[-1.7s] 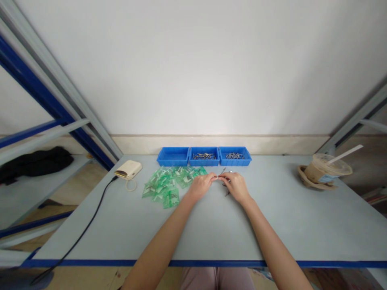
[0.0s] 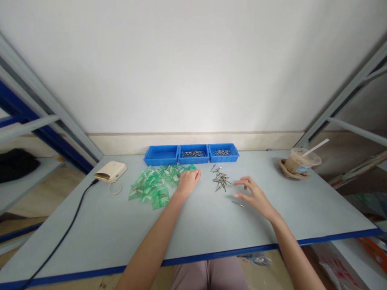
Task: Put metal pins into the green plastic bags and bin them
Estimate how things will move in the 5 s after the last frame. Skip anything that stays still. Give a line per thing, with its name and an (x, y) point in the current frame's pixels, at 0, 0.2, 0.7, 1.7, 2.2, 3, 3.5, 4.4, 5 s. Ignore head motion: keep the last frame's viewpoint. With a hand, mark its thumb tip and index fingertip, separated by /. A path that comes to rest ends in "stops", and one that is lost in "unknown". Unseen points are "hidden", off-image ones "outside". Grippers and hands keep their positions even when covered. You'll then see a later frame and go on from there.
thin metal pin: (238, 204) (237, 208) (243, 203) (205, 172) stops
right hand: (233, 192)/(232, 184) (237, 208)/(239, 207) (241, 204)/(244, 204) (207, 167)/(204, 168) (208, 173)/(206, 174) (207, 173)/(204, 173) (207, 173)/(206, 175) stops

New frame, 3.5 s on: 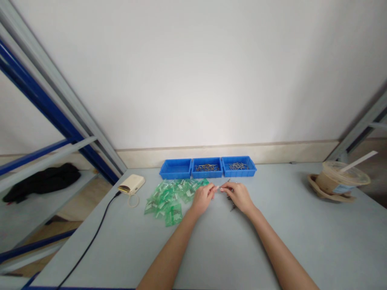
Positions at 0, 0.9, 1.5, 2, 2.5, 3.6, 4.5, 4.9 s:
thin metal pin: hidden hidden hidden hidden hidden (233, 187) (222, 188) (221, 190)
right hand: (222, 188)/(221, 191) (222, 187)/(221, 191) (222, 189)/(222, 190) (222, 190)/(220, 187) (222, 190)/(220, 187) (235, 185)/(234, 187) (224, 187)/(223, 191) (223, 189)/(222, 188)

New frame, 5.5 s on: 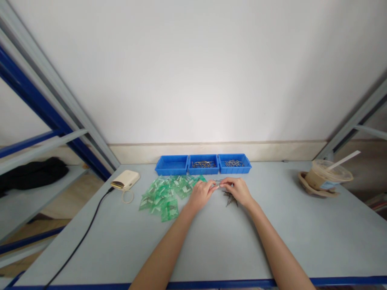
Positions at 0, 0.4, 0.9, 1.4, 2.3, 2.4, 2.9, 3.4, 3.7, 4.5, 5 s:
thin metal pin: (219, 185) (218, 185) (218, 185) (217, 185) (210, 163) hidden hidden hidden hidden hidden hidden
left hand: (216, 187)/(214, 187) (215, 186)/(213, 188) (214, 185)/(213, 186) (214, 185)/(213, 188) (208, 179)/(207, 190) (209, 180)/(207, 190) (209, 182)/(209, 187) (213, 187)/(213, 185) stops
right hand: (222, 184)/(220, 186) (220, 185)/(218, 186) (219, 185)/(218, 186) (219, 185)/(218, 186) (211, 163)/(213, 164) (216, 173)/(217, 173) (216, 182)/(218, 180) (217, 183)/(218, 186) (217, 182)/(216, 183) (217, 183)/(216, 185) (218, 185)/(215, 186)

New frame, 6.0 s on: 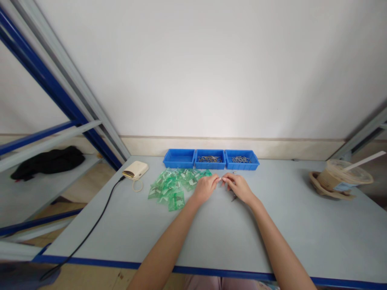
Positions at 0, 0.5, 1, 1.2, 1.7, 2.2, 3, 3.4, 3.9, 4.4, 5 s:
thin metal pin: (221, 179) (221, 179) (221, 180) (221, 180) (221, 179) (219, 169) hidden hidden hidden hidden hidden
left hand: (219, 179)/(217, 184) (219, 179)/(218, 182) (219, 180)/(217, 183) (219, 180)/(219, 182) (219, 179)/(217, 182) (208, 170)/(211, 178) (217, 177)/(215, 185) (218, 180)/(221, 179) (220, 179)/(219, 180) (220, 180)/(219, 181) (218, 178)/(216, 185)
right hand: (224, 178)/(222, 183) (223, 181)/(221, 181) (223, 181)/(222, 181) (224, 180)/(222, 183) (223, 180)/(221, 180) (219, 168)/(219, 171) (232, 177)/(231, 177) (224, 179)/(223, 180) (224, 179)/(223, 180) (225, 179)/(224, 181) (225, 178)/(223, 177)

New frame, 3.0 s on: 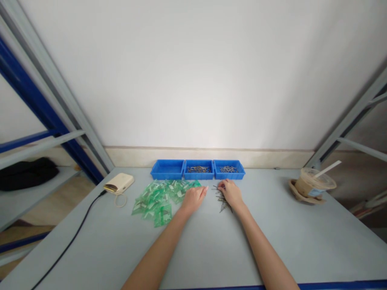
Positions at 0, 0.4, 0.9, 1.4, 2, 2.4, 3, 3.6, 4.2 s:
thin metal pin: (216, 187) (210, 191) stops
left hand: (206, 188)/(204, 197) (207, 191)/(209, 190) (208, 191)/(208, 191) (208, 191)/(207, 193) (207, 189)/(205, 197) (208, 190)/(208, 192) (207, 189)/(206, 196) (208, 190)/(208, 192) (208, 190)/(206, 196)
right hand: (220, 187)/(220, 187) (213, 190)/(212, 191) (213, 190)/(211, 192) (213, 190)/(212, 192) (213, 189)/(211, 189) (214, 188)/(213, 190) (212, 192)/(210, 189) stops

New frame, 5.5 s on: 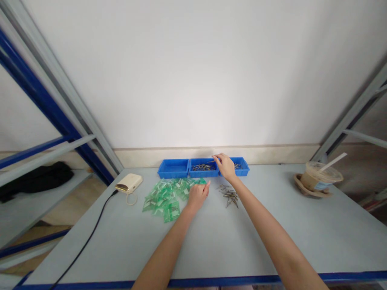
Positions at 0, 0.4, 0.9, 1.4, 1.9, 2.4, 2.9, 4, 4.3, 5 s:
left hand: (210, 182)/(208, 197) (212, 184)/(209, 197) (212, 187)/(213, 191) (212, 187)/(213, 189) (213, 187)/(213, 191) (212, 186)/(213, 190) (212, 186)/(211, 193) (212, 186)/(211, 195) (213, 187)/(214, 189) (214, 187)/(214, 193)
right hand: (215, 158)/(214, 161) (222, 185)/(221, 184) (218, 186)/(216, 186) (217, 186)/(215, 186) (216, 188)/(216, 186) (217, 187)/(216, 187) (217, 187)/(216, 187) (216, 189)/(215, 188) (218, 187)/(216, 188) (217, 188)/(217, 195)

